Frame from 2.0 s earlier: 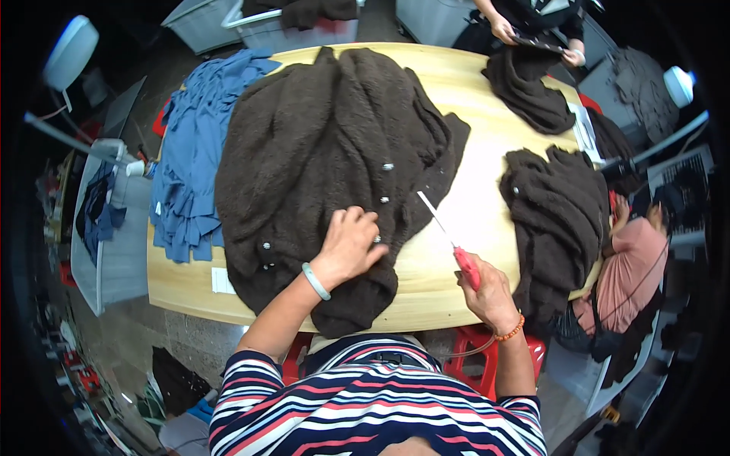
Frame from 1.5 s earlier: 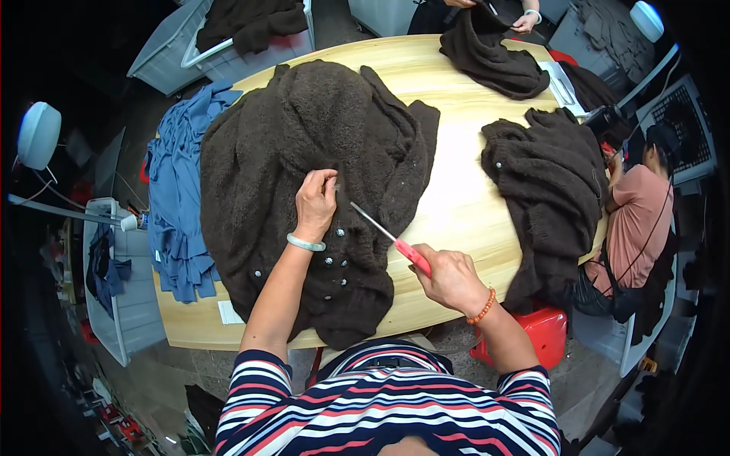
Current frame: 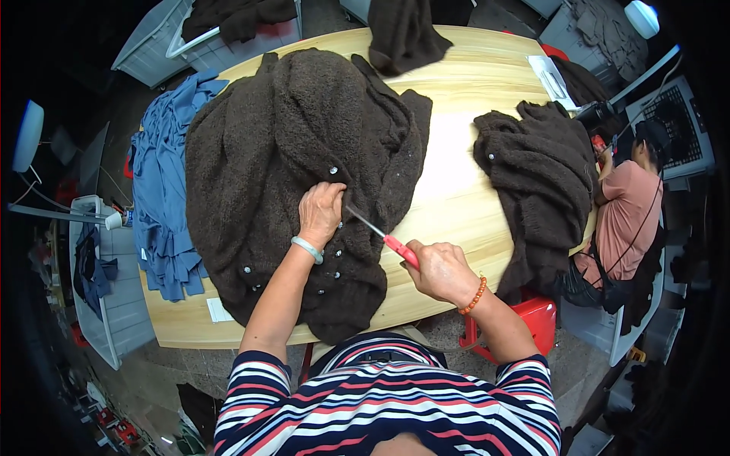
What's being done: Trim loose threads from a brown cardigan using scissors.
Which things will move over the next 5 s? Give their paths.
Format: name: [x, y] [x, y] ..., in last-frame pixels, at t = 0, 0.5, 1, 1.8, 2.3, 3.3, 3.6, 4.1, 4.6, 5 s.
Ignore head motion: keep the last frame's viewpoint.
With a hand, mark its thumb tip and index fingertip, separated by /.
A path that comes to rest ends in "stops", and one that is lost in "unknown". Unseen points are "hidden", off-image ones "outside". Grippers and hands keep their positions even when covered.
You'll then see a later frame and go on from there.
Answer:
red air blow gun with metal nozzle: [400, 250] [405, 281] [414, 276] [445, 275] [446, 251] [456, 235] [463, 213] [451, 218] [458, 227] [457, 226]
brown buttoned knit cardigan: [331, 163] [329, 172] [333, 172] [338, 171] [327, 155] [327, 147] [330, 147] [333, 146] [335, 146] [338, 146]
left hand: [341, 195]/[341, 187] [334, 234]/[334, 225] [327, 257]/[324, 236] [383, 218]/[374, 195] [393, 181]/[383, 174] [410, 171]/[396, 159] [403, 170]/[400, 171] [398, 174]/[401, 173] [395, 182]/[394, 179] [401, 188]/[403, 186]
right hand: [411, 260]/[415, 254] [420, 288]/[421, 280] [423, 284]/[423, 277] [444, 286]/[445, 275] [442, 264]/[446, 258] [452, 250]/[456, 247] [456, 231]/[461, 232] [448, 234]/[452, 235] [453, 243]/[456, 241] [451, 242]/[455, 243]

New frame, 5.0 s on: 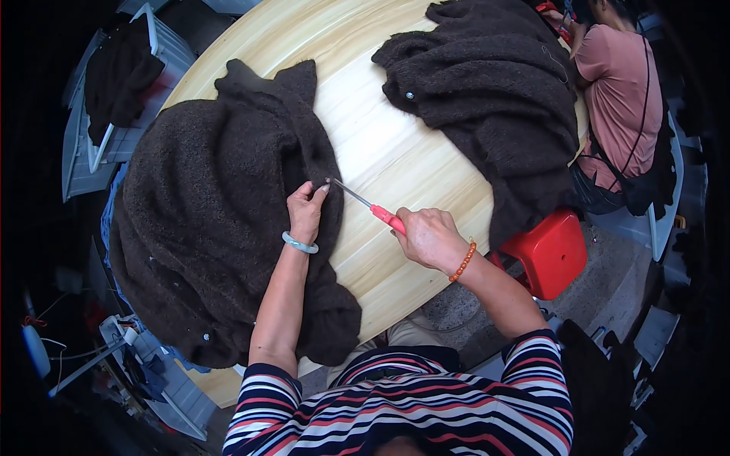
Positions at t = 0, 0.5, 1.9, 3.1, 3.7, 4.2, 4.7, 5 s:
red air blow gun with metal nozzle: [388, 219] [402, 235] [408, 285] [290, 357] [300, 358] stops
brown buttoned knit cardigan: [240, 185] [237, 187] [228, 216] [229, 231] [248, 204] [269, 273] [318, 401] [271, 302]
left hand: [326, 186]/[326, 183] [323, 194]/[319, 188] [284, 295]/[254, 286] [212, 298]/[208, 288] [244, 305]/[229, 293] unknown
right hand: [398, 231]/[406, 228] [411, 246]/[417, 240] [413, 288]/[415, 278] [311, 355]/[295, 339] [337, 240]/[316, 222] [507, 269]/[496, 227] unknown

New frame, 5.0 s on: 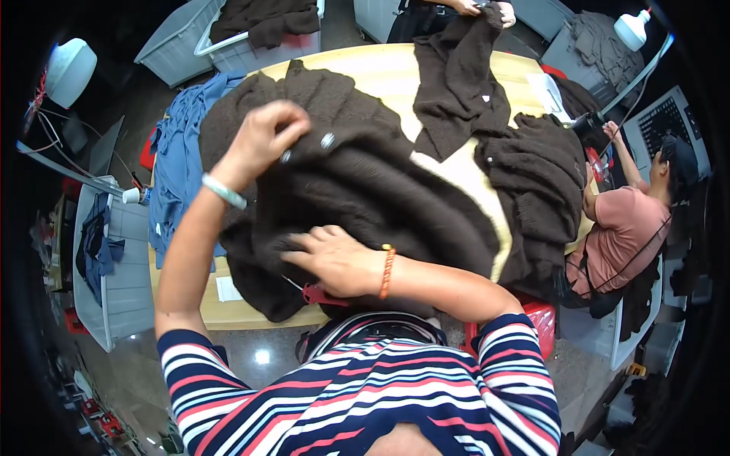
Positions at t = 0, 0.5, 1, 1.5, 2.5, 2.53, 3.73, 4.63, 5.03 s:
brown buttoned knit cardigan: [382, 205] [359, 231] [358, 213] [374, 222] [387, 226] [386, 227] [383, 219] [397, 221] [405, 216]
left hand: [306, 126]/[302, 123] [284, 232]/[294, 199] [256, 168]/[269, 151] [324, 272]/[327, 246] [320, 249]/[317, 244] [326, 245]/[322, 242] [329, 237]/[331, 238] [314, 221]/[303, 228] [313, 226]/[315, 227]
right hand: [316, 267]/[294, 245] [373, 200]/[372, 167] [426, 155]/[416, 149] [425, 235]/[422, 231] [464, 223]/[466, 213] [466, 213]/[468, 203] [339, 241]/[339, 241] [327, 241]/[329, 230] [327, 241]/[328, 233]

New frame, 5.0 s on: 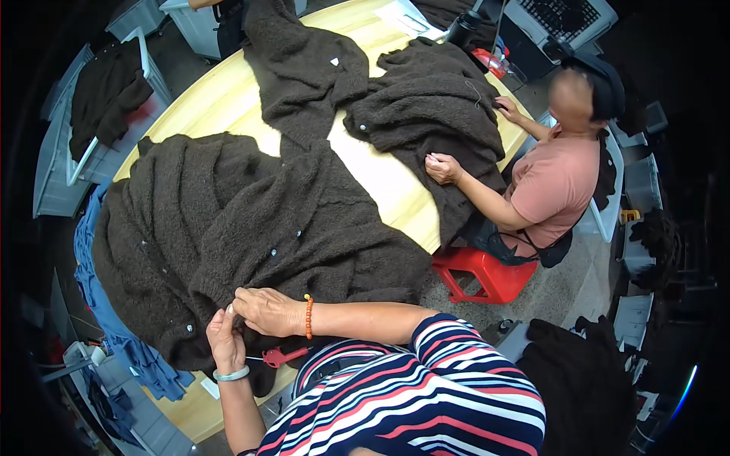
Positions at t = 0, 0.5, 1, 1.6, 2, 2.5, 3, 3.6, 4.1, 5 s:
brown buttoned knit cardigan: [308, 239] [312, 243] [315, 243] [323, 241] [315, 243] [301, 251] [291, 256] [288, 255] [289, 255] [283, 263]
left hand: [229, 307]/[232, 306] [227, 311]/[234, 306] [234, 311]/[237, 315] [243, 322]/[237, 307] [239, 317]/[241, 311] [251, 315]/[252, 311] [255, 313]/[257, 310] [252, 312]/[254, 308] [236, 315]/[237, 311] [276, 309]/[274, 306]
right hand: [246, 317]/[243, 310] [249, 313]/[246, 307] [250, 314]/[248, 306] [253, 313]/[247, 304] [257, 317]/[255, 310] [269, 311]/[260, 308] [273, 310]/[265, 306] [269, 312]/[264, 306] [263, 311]/[266, 304] [280, 303]/[279, 298]

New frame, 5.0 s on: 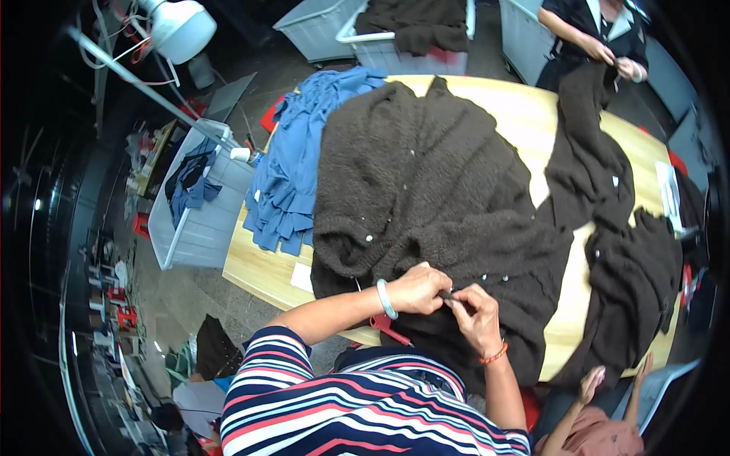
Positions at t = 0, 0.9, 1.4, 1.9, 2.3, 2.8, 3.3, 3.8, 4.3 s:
brown buttoned knit cardigan: [479, 279] [487, 280] [484, 281] [489, 280] [504, 297] [505, 298] [499, 299] [504, 300] [489, 287]
left hand: [441, 300]/[441, 296] [440, 292]/[441, 288] [464, 292]/[458, 295] [466, 294]/[467, 291] [436, 286]/[441, 285] [435, 283]/[434, 284] [430, 278]/[430, 279] [446, 291]/[447, 292] [440, 291]/[440, 291]
right hand: [453, 301]/[457, 298] [438, 314]/[442, 308] [464, 303]/[468, 296] [467, 299]/[471, 287] [437, 294]/[441, 287] [439, 298]/[440, 288] [438, 294]/[438, 285] [454, 306]/[451, 298] [443, 304]/[441, 300]

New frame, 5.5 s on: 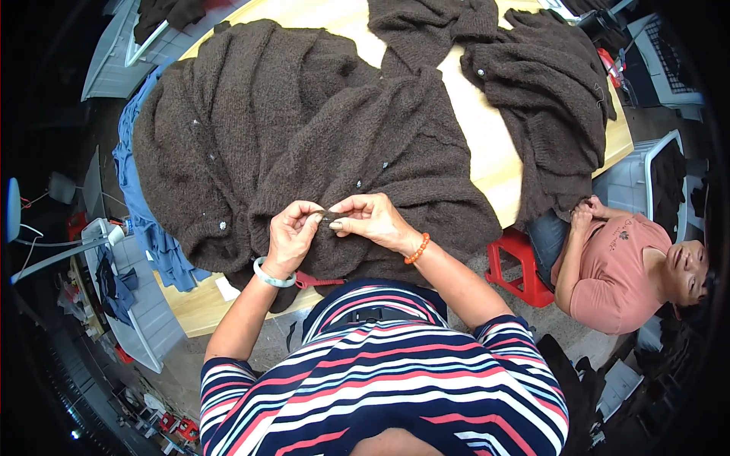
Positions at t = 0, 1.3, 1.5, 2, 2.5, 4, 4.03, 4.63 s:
left hand: [320, 216]/[323, 212] [334, 230]/[335, 225] [335, 228]/[336, 223] [342, 236]/[345, 229] [332, 235]/[338, 234] [330, 227]/[331, 224] [330, 228]/[330, 224] [333, 235]/[330, 231]
right hand: [337, 220]/[330, 213] [347, 227]/[344, 223] [347, 228]/[344, 221] [355, 237]/[350, 232] [350, 232]/[347, 231] [348, 232]/[346, 227] stops

